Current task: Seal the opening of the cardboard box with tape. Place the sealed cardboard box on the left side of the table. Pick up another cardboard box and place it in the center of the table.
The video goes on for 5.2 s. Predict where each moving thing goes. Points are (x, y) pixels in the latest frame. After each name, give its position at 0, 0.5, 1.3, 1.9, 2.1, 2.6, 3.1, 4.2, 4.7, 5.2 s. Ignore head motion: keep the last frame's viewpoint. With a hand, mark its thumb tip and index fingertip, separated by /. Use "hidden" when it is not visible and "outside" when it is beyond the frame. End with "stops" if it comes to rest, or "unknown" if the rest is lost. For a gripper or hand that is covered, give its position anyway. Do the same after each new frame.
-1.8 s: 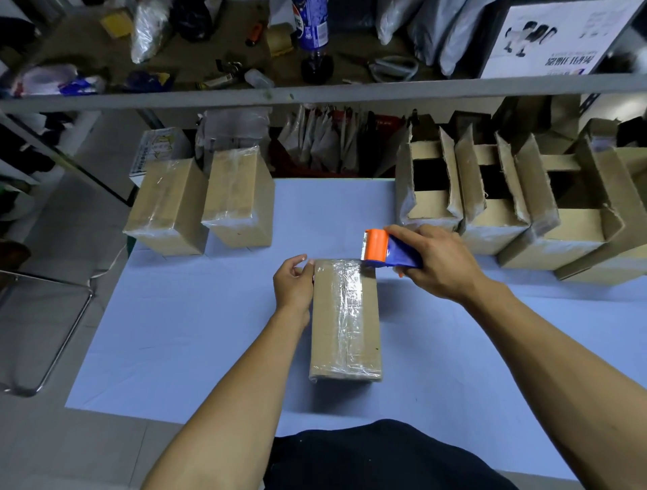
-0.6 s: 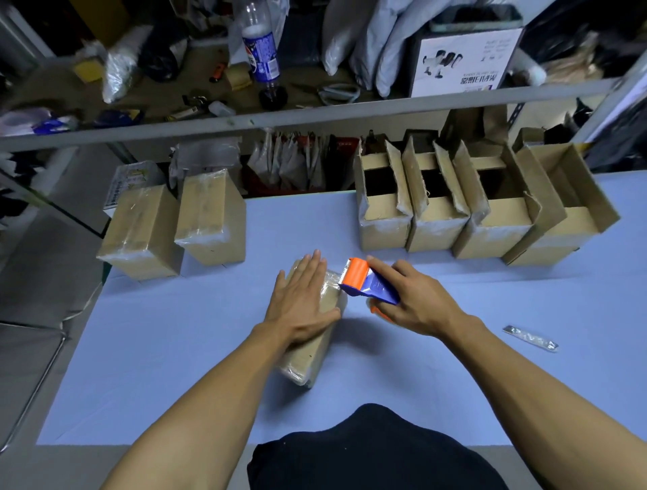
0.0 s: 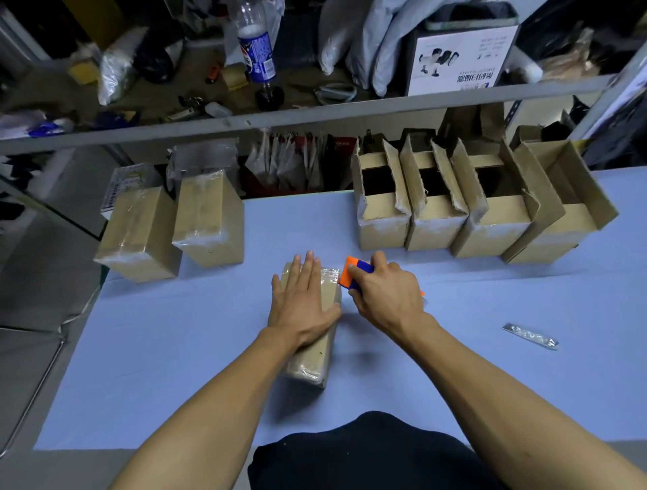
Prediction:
small brown cardboard box: (313, 328) (318, 330) (324, 333) (331, 339) (317, 292) (310, 289) (306, 292) (288, 245) (274, 207) (272, 209)
orange and blue tape dispenser: (361, 273) (391, 284) (398, 302) stops
left hand: (335, 297)/(314, 255) (319, 281)/(305, 251) (303, 273)/(305, 277) (296, 272)/(299, 282) (282, 245)/(287, 249) (285, 257)/(272, 239) (268, 266)/(260, 245) (273, 238)/(271, 235) (259, 202)/(242, 189) (358, 198)/(355, 171)
right hand: (358, 304)/(364, 290) (384, 312)/(371, 277) (355, 276)/(348, 282) (342, 266)/(344, 277) (336, 233)/(338, 245) (331, 252)/(332, 245) (326, 253)/(319, 242) (291, 234)/(301, 234) (277, 202)/(290, 204) (398, 212)/(408, 189)

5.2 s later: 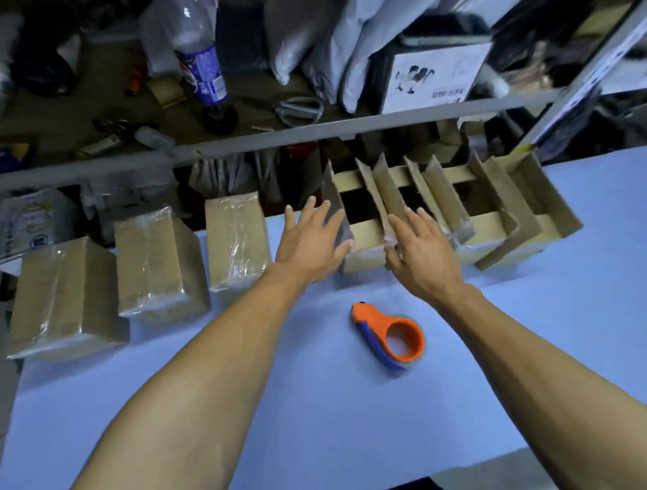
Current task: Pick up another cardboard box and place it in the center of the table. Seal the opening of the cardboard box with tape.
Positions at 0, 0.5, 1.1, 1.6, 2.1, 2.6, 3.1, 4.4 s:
small brown cardboard box: (358, 217) (355, 228) (342, 297) (331, 388) (333, 380) (310, 397) (313, 384) (315, 443)
orange and blue tape dispenser: (387, 334) (387, 334) (387, 334) (387, 334) (387, 334) (387, 334) (375, 327) (302, 353)
left hand: (347, 237)/(338, 204) (338, 253)/(342, 234) (318, 334)/(312, 298) (339, 454)/(323, 419) (331, 405)/(316, 371) (289, 408)/(295, 364) (282, 373)/(247, 346) (223, 366)/(246, 361)
right hand: (392, 249)/(399, 222) (413, 267)/(405, 244) (378, 301)/(369, 265) (346, 404)/(346, 358) (339, 403)/(347, 359) (331, 356)/(348, 320) (379, 327)/(381, 333) (317, 395)/(314, 350)

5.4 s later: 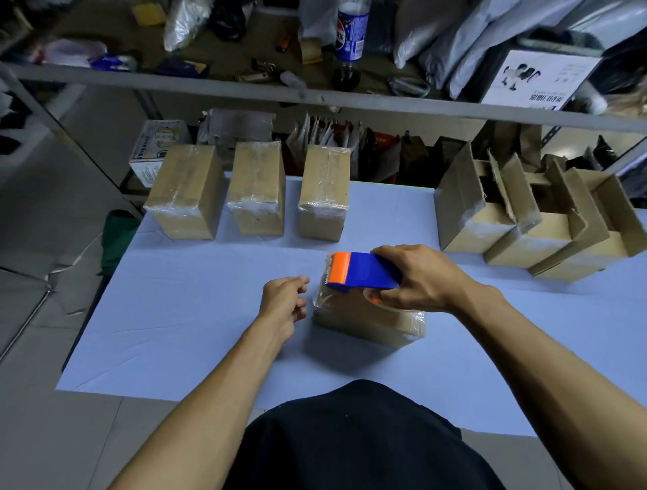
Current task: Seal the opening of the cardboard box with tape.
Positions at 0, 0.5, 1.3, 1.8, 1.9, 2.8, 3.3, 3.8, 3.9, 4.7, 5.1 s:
small brown cardboard box: (368, 315) (368, 315) (380, 311) (392, 306) (393, 306) (414, 304) (420, 304) (416, 301) (416, 302) (417, 321) (439, 372)
orange and blue tape dispenser: (362, 274) (362, 271) (365, 269) (421, 289) (437, 297) (488, 318) (497, 327) (533, 343) (525, 340) (478, 326) (497, 301)
left hand: (303, 281)/(306, 282) (319, 275)/(321, 282) (354, 303)/(333, 264) (358, 298)/(348, 276) (357, 299)/(352, 278) (380, 301)/(370, 265) (445, 357)/(431, 282) (443, 349)/(439, 291) (444, 349)/(441, 291) (461, 348)/(438, 288) (443, 315)/(407, 307)
right hand: (370, 289)/(373, 263) (368, 287)/(374, 260) (369, 281)/(373, 253) (423, 298)/(404, 257) (440, 309)/(422, 265) (485, 335)/(475, 291) (490, 341)/(481, 297) (525, 359)/(515, 315) (515, 353)/(504, 312) (471, 337)/(471, 313) (482, 314)/(492, 278)

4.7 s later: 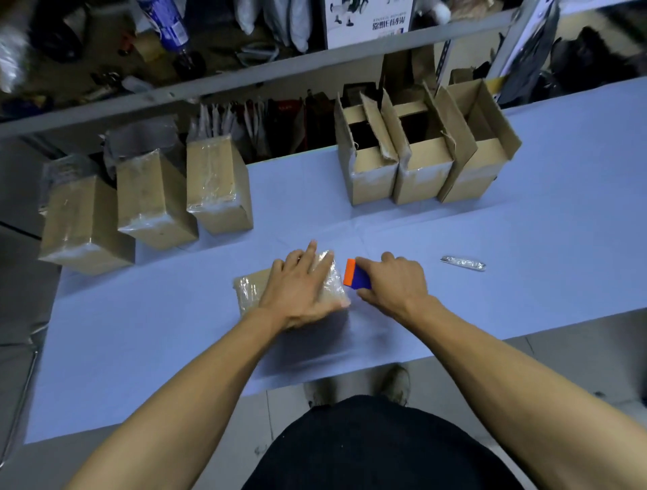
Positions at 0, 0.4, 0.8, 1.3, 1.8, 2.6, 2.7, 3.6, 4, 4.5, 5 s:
small brown cardboard box: (291, 291) (325, 328) (316, 329) (316, 329) (316, 329) (322, 330) (321, 330) (331, 331) stops
orange and blue tape dispenser: (360, 275) (353, 251) (337, 250) (333, 258) (360, 264) (368, 268) (369, 269) (389, 273) (378, 266) (374, 268) (382, 272)
left hand: (343, 300)/(326, 250) (327, 275)/(303, 276) (298, 236)/(312, 252) (292, 251)/(297, 263) (279, 260)/(287, 270) (345, 293)/(317, 252) (356, 308)/(323, 255) (352, 299)/(325, 255) (356, 299)/(324, 259) (357, 296)/(324, 260) (354, 301)/(323, 259)
right hand: (362, 285)/(361, 263) (352, 265)/(358, 228) (350, 274)/(337, 222) (353, 277)/(332, 228) (367, 277)/(357, 235) (374, 282)/(369, 242) (374, 284)/(369, 244) (394, 283)/(378, 246) (390, 272)/(368, 245) (389, 273)/(371, 252) (395, 276)/(371, 247)

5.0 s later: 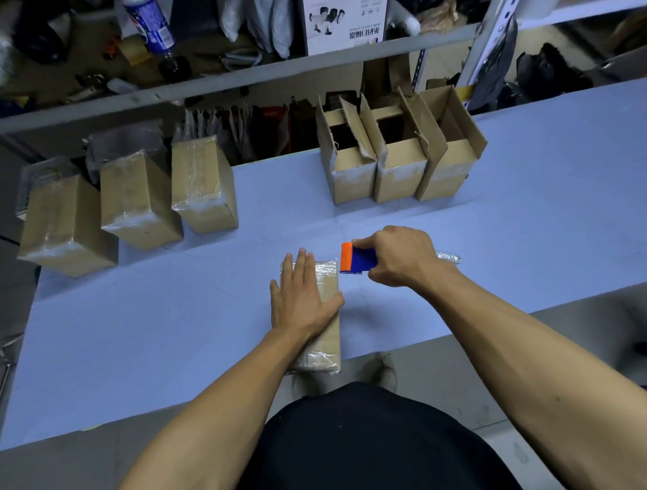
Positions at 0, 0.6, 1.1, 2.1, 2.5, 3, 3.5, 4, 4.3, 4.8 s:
small brown cardboard box: (313, 316) (325, 323) (317, 326) (312, 337) (266, 239) (273, 247) (272, 249) (273, 253) (271, 273) (287, 315)
orange and blue tape dispenser: (361, 259) (376, 253) (369, 275) (359, 284) stops
left hand: (336, 290)/(306, 251) (345, 294)/(322, 261) (314, 281)/(287, 257) (279, 276)/(280, 285) (246, 232)/(247, 239) (270, 265)/(265, 270) (262, 266)/(247, 254) (260, 267)/(253, 253) (237, 248)/(248, 248) (278, 291)/(255, 271)
right hand: (374, 263)/(350, 237) (363, 269)/(356, 253) (364, 295)/(360, 255) (317, 265)/(319, 273) (302, 223)/(302, 229) (297, 257)/(303, 263) (296, 257)/(308, 250) (299, 259)/(302, 244) (289, 259)/(300, 230) (299, 291)/(291, 268)

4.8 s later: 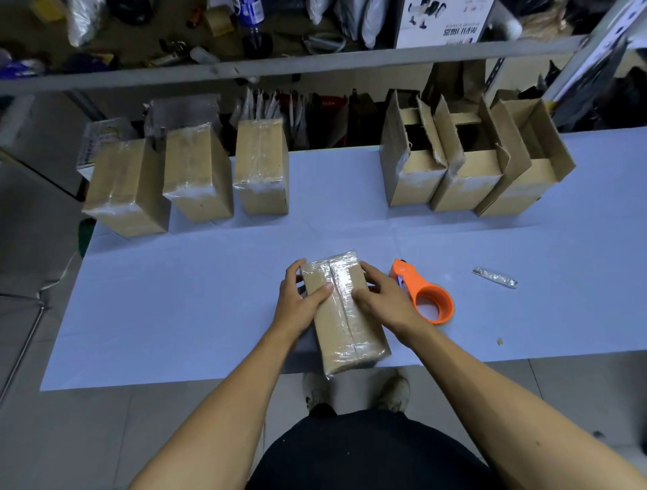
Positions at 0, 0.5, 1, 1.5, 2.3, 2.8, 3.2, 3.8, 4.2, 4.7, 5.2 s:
small brown cardboard box: (344, 313) (339, 284) (348, 291) (344, 292) (350, 295) stops
orange and blue tape dispenser: (422, 292) (422, 292) (422, 292) (419, 287) (403, 208) (392, 218) (386, 220) (371, 233) (403, 236) (400, 233) (401, 229)
left hand: (333, 287)/(310, 262) (314, 282)/(285, 258) (342, 306)/(318, 268) (354, 305)/(350, 266) (343, 184)/(357, 204) (342, 167)/(353, 200) (345, 197)/(349, 211) (321, 218)/(325, 232) (313, 232)/(313, 241) (312, 239)/(316, 244) (315, 238)/(306, 245)
right hand: (355, 291)/(349, 266) (377, 275)/(395, 255) (372, 272)/(393, 252) (411, 313)/(416, 286) (386, 231)/(407, 207) (377, 238)/(397, 210) (379, 238)/(397, 212) (372, 247)/(371, 196) (405, 252)/(400, 213) (402, 251)/(399, 217) (398, 253)/(397, 218)

